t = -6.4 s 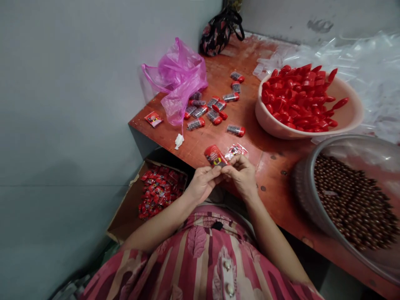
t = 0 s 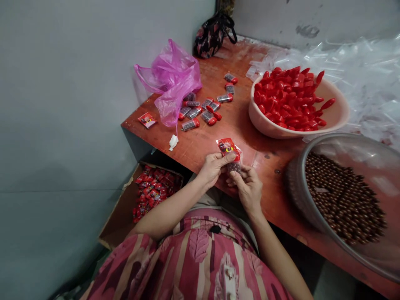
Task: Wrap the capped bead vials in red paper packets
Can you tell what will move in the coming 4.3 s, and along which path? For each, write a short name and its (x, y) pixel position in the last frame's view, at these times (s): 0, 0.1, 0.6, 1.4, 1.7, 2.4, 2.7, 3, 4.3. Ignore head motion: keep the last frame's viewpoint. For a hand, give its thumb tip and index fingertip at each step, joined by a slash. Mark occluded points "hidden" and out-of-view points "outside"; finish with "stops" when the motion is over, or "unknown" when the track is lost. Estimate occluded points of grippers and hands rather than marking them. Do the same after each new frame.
red-capped bead vial: (233, 165) (234, 166) (236, 164) (231, 163) (233, 164) (212, 173) hidden hidden hidden
red printed packet: (227, 149) (229, 150) (233, 149) (226, 149) (232, 154) (207, 167) hidden hidden hidden
red printed packet: hidden hidden hidden hidden hidden hidden (230, 155) (231, 155) (192, 149)
left hand: (236, 155)/(233, 160) (238, 157)/(234, 163) (242, 158)/(239, 163) (237, 156)/(234, 162) (239, 166)/(240, 172) (218, 181)/(220, 180) (173, 181)/(182, 181) (228, 159)/(229, 148) (198, 151)/(199, 158)
right hand: (232, 172)/(236, 168) (233, 172)/(235, 169) (235, 171)/(237, 170) (230, 170)/(234, 168) (234, 171)/(234, 173) (213, 180)/(220, 172) (224, 169)/(226, 167) (240, 163)/(241, 166) (204, 115)/(207, 115)

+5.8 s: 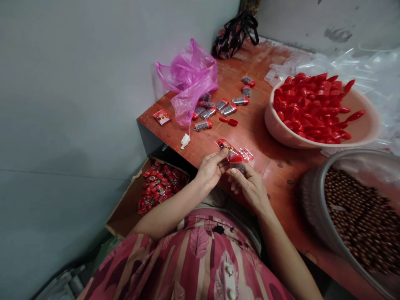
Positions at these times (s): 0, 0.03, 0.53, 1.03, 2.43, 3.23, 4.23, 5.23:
red printed packet: (225, 148) (225, 149) (233, 147) (238, 146) (238, 146) (239, 154) hidden hidden
red printed packet: hidden hidden hidden hidden hidden hidden (242, 160) (228, 159)
left hand: (229, 148)/(228, 154) (229, 148)/(228, 155) (238, 154)/(235, 161) (243, 157)/(239, 164) (234, 150)/(236, 159) (248, 162)/(242, 168) (227, 175)/(227, 164) (229, 158)/(218, 170)
right hand: (231, 169)/(232, 175) (231, 169)/(233, 176) (231, 167)/(233, 173) (234, 165)/(234, 169) (243, 170)/(243, 172) (241, 172)/(243, 173) (257, 162)/(256, 169) (229, 152)/(233, 146)

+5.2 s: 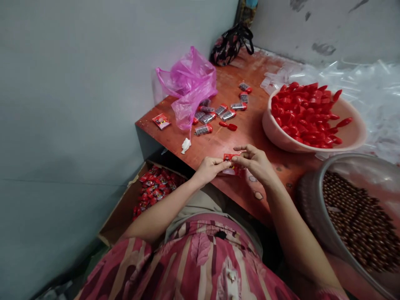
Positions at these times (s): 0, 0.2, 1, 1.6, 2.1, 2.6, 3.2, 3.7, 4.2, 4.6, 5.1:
red-capped bead vial: (203, 130) (203, 130) (222, 143) (231, 161) (240, 159) (241, 159) (239, 162) (236, 165) (239, 164) (237, 173) (231, 171)
red printed packet: (231, 163) (216, 166) (196, 155) (218, 150) (230, 146) (235, 145) (235, 148) (232, 151) (236, 151) (244, 165) (238, 167)
left hand: (232, 163)/(221, 174) (219, 166)/(213, 174) (194, 149)/(194, 151) (218, 145)/(217, 149) (239, 150)/(236, 152) (244, 154)/(241, 153) (247, 156)/(243, 158) (246, 162)/(242, 161) (245, 160)/(243, 165) (249, 176)/(244, 177) (237, 173)/(236, 176)
right hand: (232, 156)/(235, 150) (217, 133)/(216, 133) (215, 146)/(224, 143) (228, 167)/(233, 159) (236, 165)/(247, 157) (239, 165)/(250, 156) (239, 167)/(249, 157) (239, 170)/(246, 157) (241, 169)/(247, 163) (258, 158)/(252, 154) (245, 157)/(242, 163)

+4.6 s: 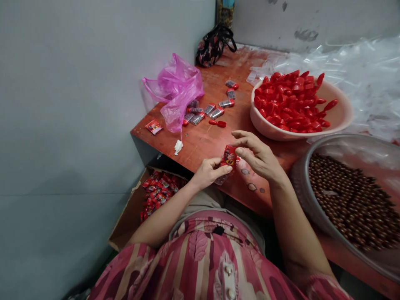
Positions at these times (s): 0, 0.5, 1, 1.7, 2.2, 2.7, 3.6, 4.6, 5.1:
red-capped bead vial: (224, 167) (220, 166) (220, 158) (224, 161) (227, 162) (228, 163) (225, 165) (224, 165) (220, 169)
red printed packet: (228, 158) (224, 162) (213, 144) (218, 145) (223, 144) (223, 147) (221, 151) (220, 154) (215, 157)
left hand: (234, 168)/(232, 171) (225, 167)/(225, 170) (221, 150)/(222, 151) (227, 155)/(229, 158) (225, 153)/(229, 159) (226, 157)/(227, 164) (227, 156)/(227, 162) (228, 163)/(227, 170) (222, 157)/(224, 162)
right hand: (238, 149)/(234, 147) (228, 151)/(228, 157) (223, 165)/(229, 156) (225, 169)/(228, 168) (228, 167)/(232, 167) (228, 169)/(231, 168) (226, 173)/(231, 172) (227, 170)/(232, 172) (222, 173)/(228, 175)

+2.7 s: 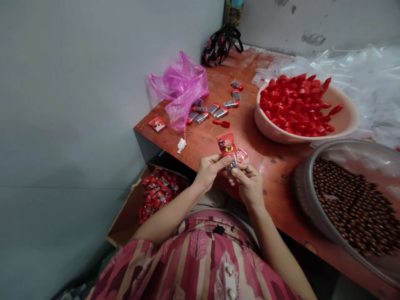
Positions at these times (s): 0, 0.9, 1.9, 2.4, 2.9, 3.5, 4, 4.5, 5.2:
red-capped bead vial: (231, 163) (228, 165) (228, 165) (223, 169) (226, 169) (226, 166) (225, 165) (182, 175) hidden
red printed packet: (227, 147) (225, 151) (224, 154) (219, 156) (221, 156) (224, 152) (224, 154) (180, 167) hidden
left hand: (231, 157)/(231, 164) (232, 156)/(231, 162) (232, 163)/(231, 170) (226, 157)/(227, 162) (226, 159)/(231, 158) (224, 156)/(227, 164) (225, 160)/(225, 164) (175, 179)/(187, 177) (237, 157)/(241, 153)
right hand: (232, 169)/(234, 168) (229, 173)/(234, 172) (230, 170)/(234, 172) (226, 173)/(230, 175) (227, 173)/(232, 174) (228, 168)/(232, 170) (227, 173)/(231, 167) (221, 172)/(226, 168) (249, 160)/(249, 163)

